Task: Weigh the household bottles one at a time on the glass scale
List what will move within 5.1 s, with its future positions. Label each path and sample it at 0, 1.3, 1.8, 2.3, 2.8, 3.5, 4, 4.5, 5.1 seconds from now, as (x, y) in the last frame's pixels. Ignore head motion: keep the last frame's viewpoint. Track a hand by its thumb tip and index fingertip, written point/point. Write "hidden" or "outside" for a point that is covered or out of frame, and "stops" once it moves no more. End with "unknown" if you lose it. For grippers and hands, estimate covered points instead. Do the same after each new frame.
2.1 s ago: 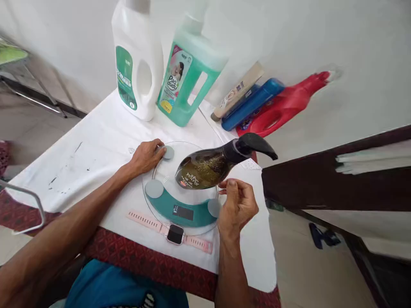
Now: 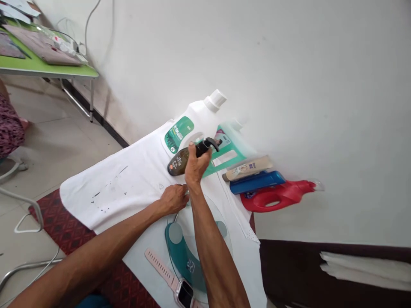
blue shampoo bottle: (257, 182) (262, 180) (261, 183) (289, 235) (250, 225) stops
left hand: (186, 195)/(185, 197) (196, 193)/(190, 194) (194, 193)/(190, 194) (192, 193)/(187, 193) stops
right hand: (191, 142)/(198, 143) (258, 177)/(264, 178) (254, 180)/(266, 187) (269, 231)/(282, 225) (237, 234)/(240, 223) (236, 239)/(242, 223) (232, 239)/(235, 232) (232, 238)/(237, 226) (247, 239)/(250, 226)

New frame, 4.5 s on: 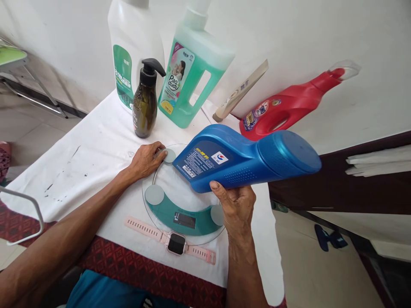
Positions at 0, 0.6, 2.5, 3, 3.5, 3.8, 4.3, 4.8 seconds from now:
blue shampoo bottle: (236, 160) (235, 161) (105, 92) stops
beige Rejoice tube: (241, 91) (241, 91) (241, 91) (237, 91) (250, 100) (302, 118) (230, 153) (232, 151)
right hand: (210, 182)/(220, 167) (226, 177)/(234, 161) (163, 103)/(196, 71) (234, 87)/(250, 89) (245, 90)/(247, 95) (261, 117)/(269, 110) (199, 160)/(202, 155) (228, 193)/(221, 173)

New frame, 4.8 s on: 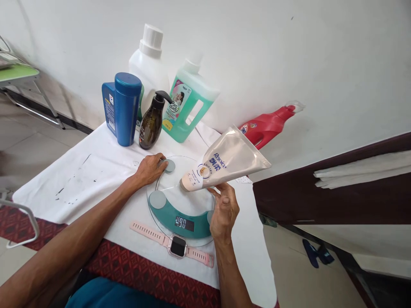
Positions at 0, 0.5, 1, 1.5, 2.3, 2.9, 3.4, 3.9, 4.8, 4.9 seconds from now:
beige Rejoice tube: (223, 163) (223, 163) (223, 163) (225, 161) (231, 163) (129, 125) stops
right hand: (223, 193)/(215, 179) (239, 192)/(221, 191) (227, 190)/(215, 195) (218, 190)/(218, 170) (207, 163)/(214, 164) (112, 135)/(123, 136) unknown

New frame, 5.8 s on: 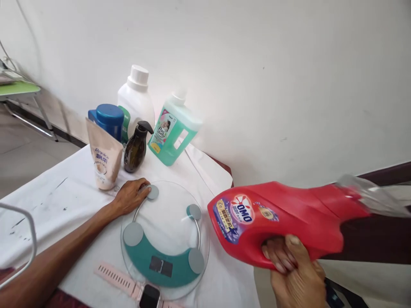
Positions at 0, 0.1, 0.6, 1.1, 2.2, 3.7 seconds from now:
red OMO detergent bottle: (283, 222) (280, 234) (209, 219) (216, 214) (216, 214) hidden
right hand: (279, 229)/(293, 259) (291, 251)/(300, 284) (206, 245)/(216, 269) (251, 255)/(229, 259) (227, 258)/(222, 275) unknown

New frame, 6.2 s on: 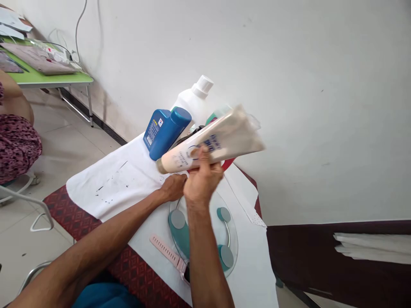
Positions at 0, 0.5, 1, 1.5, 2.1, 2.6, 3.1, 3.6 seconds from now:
beige Rejoice tube: (212, 143) (265, 202) (260, 205) (268, 203) stops
right hand: (203, 145)/(200, 140) (248, 205)/(246, 205) (245, 212)/(247, 206) (263, 237)/(249, 230) (255, 234)/(249, 233) (253, 234)/(247, 234) (251, 235)/(247, 234) (233, 220)/(239, 210)

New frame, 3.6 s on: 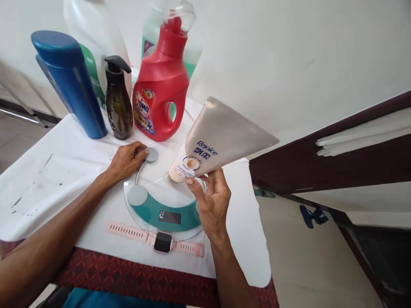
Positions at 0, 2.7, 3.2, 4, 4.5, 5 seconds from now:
blue shampoo bottle: (72, 86) (72, 86) (68, 104) (219, 171) (226, 166) (233, 164)
beige Rejoice tube: (218, 143) (251, 98) stops
right hand: (186, 178)/(196, 163) (19, 112)/(60, 69) (25, 74)/(72, 68) (224, 168)/(260, 157) (235, 166)/(259, 155) (282, 184)/(251, 161)

